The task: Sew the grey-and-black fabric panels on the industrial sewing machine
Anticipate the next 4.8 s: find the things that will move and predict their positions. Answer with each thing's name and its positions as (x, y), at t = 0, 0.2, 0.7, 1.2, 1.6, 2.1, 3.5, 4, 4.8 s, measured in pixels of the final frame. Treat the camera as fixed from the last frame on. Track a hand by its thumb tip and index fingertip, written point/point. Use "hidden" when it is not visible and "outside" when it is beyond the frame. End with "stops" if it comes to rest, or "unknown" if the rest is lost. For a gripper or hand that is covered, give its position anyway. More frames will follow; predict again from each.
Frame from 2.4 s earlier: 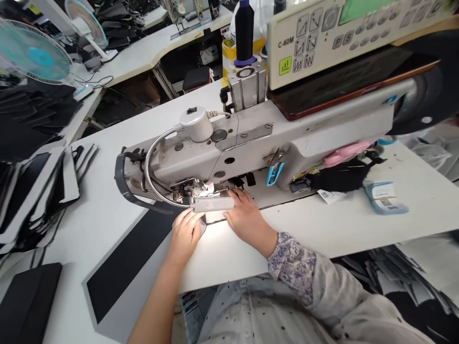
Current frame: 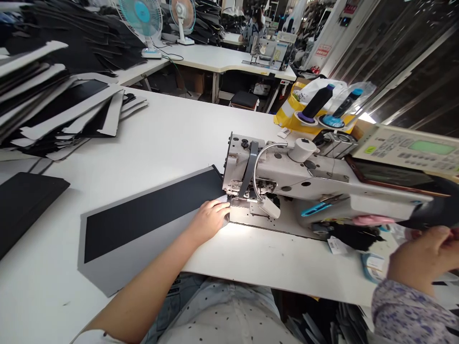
dark sewing machine handwheel: hidden (438, 217) (438, 216) (438, 215) (438, 214) hidden hidden (451, 211) (451, 211)
left hand: (222, 215)/(232, 212) (222, 216)/(232, 212) (220, 213)/(232, 212) (220, 212)/(231, 211) (220, 211)/(231, 209) (219, 213)/(230, 207) (220, 218)/(230, 209) (213, 217)/(223, 217) (206, 223)/(218, 222)

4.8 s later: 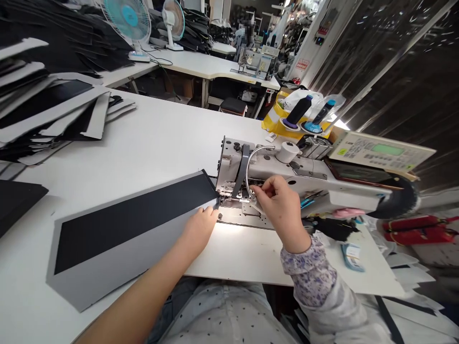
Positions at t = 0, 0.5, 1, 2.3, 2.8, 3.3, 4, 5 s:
grey-and-black fabric panel: (136, 234) (94, 271) (86, 300) outside outside outside outside (134, 205)
blue thread snips: (307, 202) (307, 202) (307, 202) (307, 202) (306, 202) (230, 237) (199, 228) (200, 227)
left hand: (200, 225)/(212, 224) (154, 275)/(181, 250) (190, 281)/(195, 263) (128, 291)/(107, 316) (110, 299)/(84, 331) (110, 310)/(95, 328) (101, 306)/(84, 328) (156, 230)/(161, 216)
right hand: (254, 186)/(266, 194) (254, 186)/(266, 194) (254, 189)/(266, 195) (254, 186)/(266, 192) (298, 212)/(306, 209) (234, 244)/(229, 232) (207, 233)/(200, 224) (209, 224)/(197, 211)

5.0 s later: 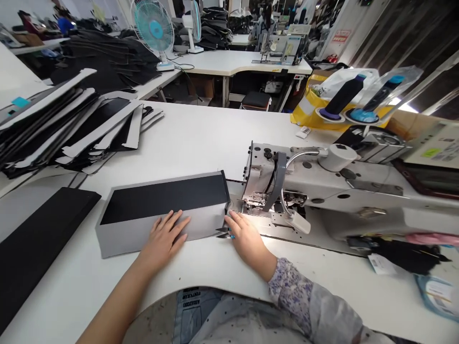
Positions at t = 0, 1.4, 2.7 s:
grey-and-black fabric panel: (165, 210) (118, 265) (213, 236)
blue thread snips: (227, 234) (207, 223) (266, 244)
left hand: (185, 234)/(189, 220) (174, 218)/(163, 228) (238, 186)/(234, 190)
right hand: (236, 231)/(224, 217) (190, 225)/(200, 232) (253, 242)/(255, 241)

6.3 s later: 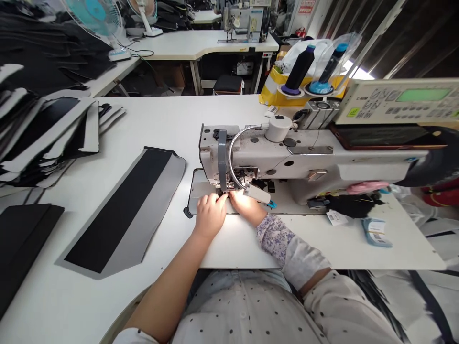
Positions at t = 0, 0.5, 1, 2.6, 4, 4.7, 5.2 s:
left hand: (223, 203)/(226, 196) (215, 201)/(220, 196) (223, 210)/(234, 204) (177, 287)/(189, 273) (242, 274)/(248, 283) (276, 263)/(284, 258) (266, 246)/(276, 235)
right hand: (231, 192)/(227, 192) (229, 193)/(228, 189) (241, 216)/(238, 210) (210, 297)/(212, 303) (241, 272)/(235, 288) (304, 273)/(300, 276) (335, 297)/(343, 300)

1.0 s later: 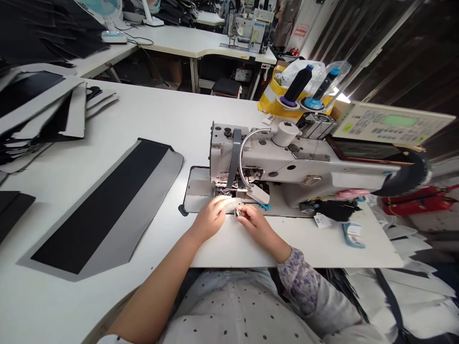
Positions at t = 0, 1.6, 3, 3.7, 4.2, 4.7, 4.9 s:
left hand: (221, 208)/(232, 203) (182, 283)/(191, 269) (242, 271)/(247, 280) (270, 262)/(278, 257) (261, 245)/(270, 236) (257, 245)/(265, 239) (258, 249)/(265, 242)
right hand: (239, 216)/(235, 210) (210, 294)/(210, 302) (249, 267)/(240, 284) (292, 273)/(287, 277) (314, 297)/(321, 299) unknown

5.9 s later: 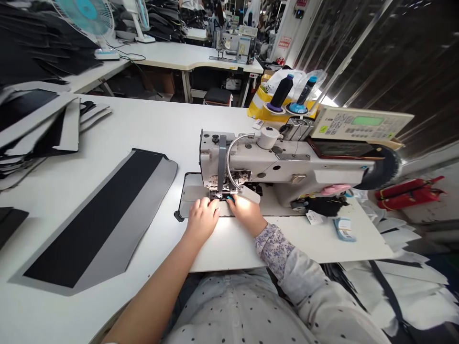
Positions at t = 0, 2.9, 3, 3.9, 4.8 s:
blue thread snips: (228, 197) (358, 179) (356, 178) (329, 234) (342, 187)
right hand: (230, 198)/(231, 197) (349, 177)/(343, 179) (352, 176)/(343, 180) (328, 238)/(324, 219) (332, 187)/(333, 179)

